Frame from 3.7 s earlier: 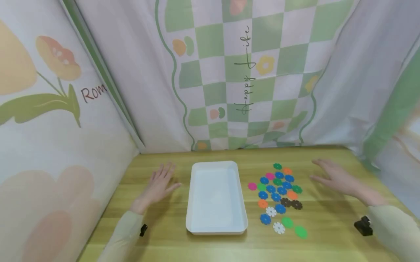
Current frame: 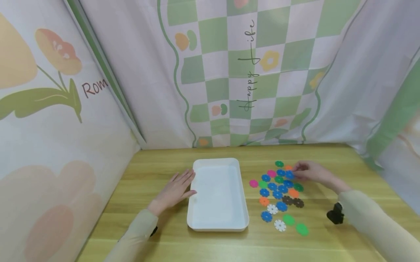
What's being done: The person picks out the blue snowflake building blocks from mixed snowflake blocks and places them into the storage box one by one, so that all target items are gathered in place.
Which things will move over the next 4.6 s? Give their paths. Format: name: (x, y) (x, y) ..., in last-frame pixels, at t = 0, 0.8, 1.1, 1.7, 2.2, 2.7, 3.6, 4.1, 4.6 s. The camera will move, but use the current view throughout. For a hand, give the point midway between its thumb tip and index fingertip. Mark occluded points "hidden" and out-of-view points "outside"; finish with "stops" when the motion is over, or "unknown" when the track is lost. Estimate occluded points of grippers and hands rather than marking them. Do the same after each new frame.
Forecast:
blue snowflake block: (289, 175) (261, 182) (250, 184) (224, 193) (211, 204) (208, 211) (206, 215) stops
right hand: (300, 173) (272, 180) (262, 182) (236, 190) (222, 200) (219, 206) (218, 210) (229, 199) (254, 180)

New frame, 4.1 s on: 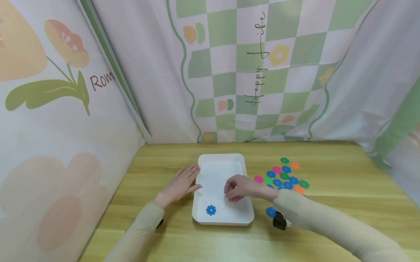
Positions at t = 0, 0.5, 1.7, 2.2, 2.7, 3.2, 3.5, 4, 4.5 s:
blue snowflake block: (293, 180) (293, 180) (293, 180) (294, 180) (293, 180) (294, 179) (292, 178) (282, 173) (262, 172)
right hand: (234, 195) (260, 176) (303, 175) (303, 179) (303, 181) (304, 179) (303, 177) (290, 171) (272, 170)

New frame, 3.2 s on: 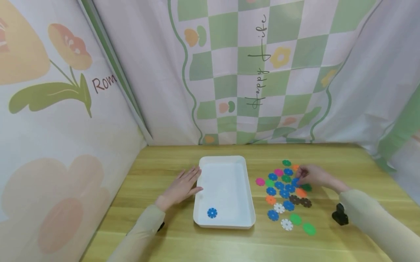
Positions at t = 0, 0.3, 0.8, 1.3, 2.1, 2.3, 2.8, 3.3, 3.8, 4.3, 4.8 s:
blue snowflake block: (295, 182) (294, 181) (283, 176) (263, 175) (224, 189) (219, 193) (213, 200) (212, 201) stops
right hand: (305, 182) (305, 180) (292, 173) (273, 173) (235, 186) (230, 189) (224, 196) (222, 197) (223, 198) (224, 198) (237, 185)

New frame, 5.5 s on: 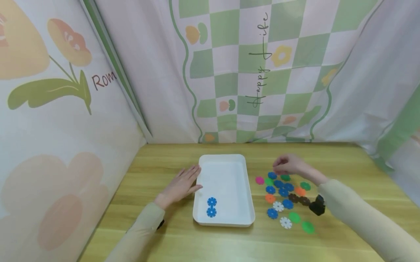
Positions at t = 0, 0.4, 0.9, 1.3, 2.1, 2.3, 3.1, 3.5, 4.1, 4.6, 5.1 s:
blue snowflake block: (287, 171) (287, 171) (287, 171) (287, 171) (287, 170) (287, 170) (286, 169) (287, 169) (286, 170) (270, 168) (250, 173)
right hand: (282, 169) (301, 170) (300, 173) (298, 172) (299, 172) (297, 171) (296, 171) (297, 172) (296, 168) (281, 167) (261, 171)

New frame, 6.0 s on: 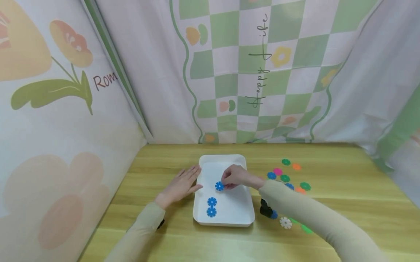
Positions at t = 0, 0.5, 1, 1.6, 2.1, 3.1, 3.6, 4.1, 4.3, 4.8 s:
blue snowflake block: (220, 186) (214, 188) (213, 191) stops
right hand: (231, 183) (226, 185) (224, 187) (224, 188) (230, 183) (286, 176) (298, 183) (299, 188) stops

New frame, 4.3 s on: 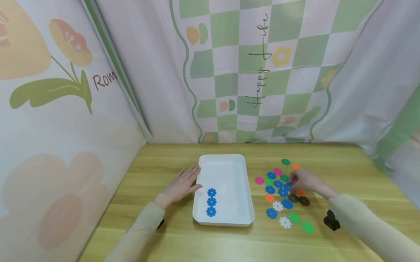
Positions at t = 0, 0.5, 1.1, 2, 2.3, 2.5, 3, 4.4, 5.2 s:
blue snowflake block: (287, 186) (289, 186) (281, 180) (235, 170) (224, 172) (218, 176) (213, 182) stops
right hand: (299, 188) (300, 187) (291, 177) (247, 167) (236, 170) (230, 174) (224, 179) (230, 174) (276, 174)

